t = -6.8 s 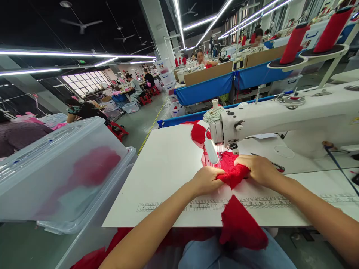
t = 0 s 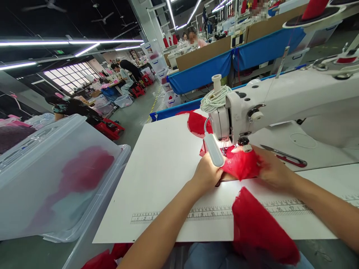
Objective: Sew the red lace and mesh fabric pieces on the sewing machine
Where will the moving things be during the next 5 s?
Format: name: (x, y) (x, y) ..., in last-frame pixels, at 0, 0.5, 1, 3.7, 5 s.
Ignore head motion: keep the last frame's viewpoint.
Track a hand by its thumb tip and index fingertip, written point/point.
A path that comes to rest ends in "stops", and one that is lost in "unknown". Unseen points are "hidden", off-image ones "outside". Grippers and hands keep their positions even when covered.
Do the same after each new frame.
red lace and mesh piece: (238, 162) (241, 159) (236, 161) (237, 169) (236, 168)
left hand: (221, 167)/(218, 171) (221, 163)/(218, 165) (226, 166)/(220, 169) (242, 195)/(229, 164) (244, 195)/(228, 162)
right hand: (241, 163)/(246, 167) (245, 156)/(248, 164) (248, 157)/(239, 164) (248, 168)/(242, 172) (245, 169)/(237, 169)

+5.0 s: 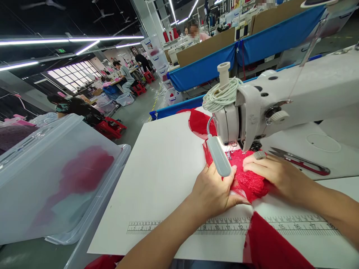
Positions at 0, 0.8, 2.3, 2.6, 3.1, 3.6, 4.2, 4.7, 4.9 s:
red lace and mesh piece: (244, 174) (242, 169) (242, 162) (241, 168) (239, 162) (238, 163) (240, 165) (244, 170) (243, 170)
left hand: (255, 208)/(234, 167) (227, 181)/(233, 190) (231, 170)/(220, 181) (233, 180)/(229, 188) (226, 174)/(226, 178) (233, 171)/(227, 181) (230, 174)/(221, 180) (230, 183)/(235, 186) (246, 198)/(239, 186)
right hand: (254, 175)/(244, 175) (266, 176)/(242, 175) (269, 165)/(260, 164) (262, 174)/(252, 180) (252, 167)/(252, 173) (253, 169)/(248, 170) (260, 167)/(250, 168) (276, 170)/(259, 174) (276, 172)/(259, 175)

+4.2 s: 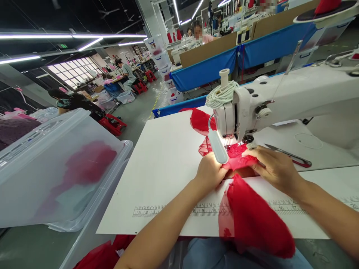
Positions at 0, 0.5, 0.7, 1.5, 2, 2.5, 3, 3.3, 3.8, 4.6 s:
left hand: (226, 165)/(219, 170) (226, 174)/(230, 177) (239, 185)/(234, 177) (254, 206)/(232, 173) (251, 203)/(233, 173) (253, 205)/(232, 175) (251, 203)/(233, 173) (249, 201)/(234, 170) (246, 197)/(232, 167) (249, 201)/(230, 166)
right hand: (252, 158)/(244, 159) (266, 163)/(251, 165) (267, 164)/(252, 166) (254, 163)/(242, 168) (259, 168)/(246, 170) (258, 168)/(246, 171) (260, 168)/(245, 169) (261, 167)/(245, 167) (261, 167)/(240, 162) (256, 166)/(239, 164)

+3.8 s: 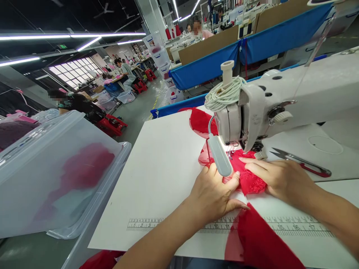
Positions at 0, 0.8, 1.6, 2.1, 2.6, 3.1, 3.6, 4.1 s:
red lace and mesh piece: (239, 168) (238, 166) (238, 165) (238, 164) (237, 160) stops
left hand: (254, 215)/(236, 175) (258, 219)/(233, 173) (258, 222)/(235, 172) (254, 213)/(234, 167) (239, 189)/(230, 172) (228, 175)/(232, 182) (235, 169)/(232, 174) (230, 177)/(232, 183)
right hand: (270, 175)/(245, 169) (264, 174)/(244, 170) (271, 174)/(254, 174) (268, 168)/(254, 171) (251, 174)/(242, 175) (251, 174)/(244, 174) (242, 170)/(243, 171) (258, 170)/(249, 175)

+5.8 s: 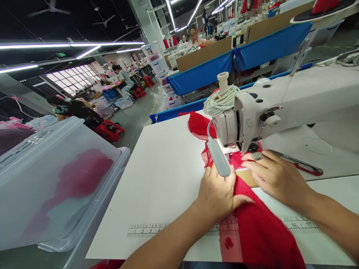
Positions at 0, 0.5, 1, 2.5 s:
red lace and mesh piece: (234, 159) (234, 157) (235, 157) (229, 150)
red fabric piece with mesh edge: (258, 226) (257, 222) (256, 222) (252, 214)
left hand: (261, 207)/(233, 171) (266, 211)/(239, 173) (260, 200)/(235, 172) (222, 167)/(222, 160)
right hand: (256, 167)/(243, 171) (251, 173)/(238, 174) (248, 170)/(239, 173) (246, 168)/(235, 168)

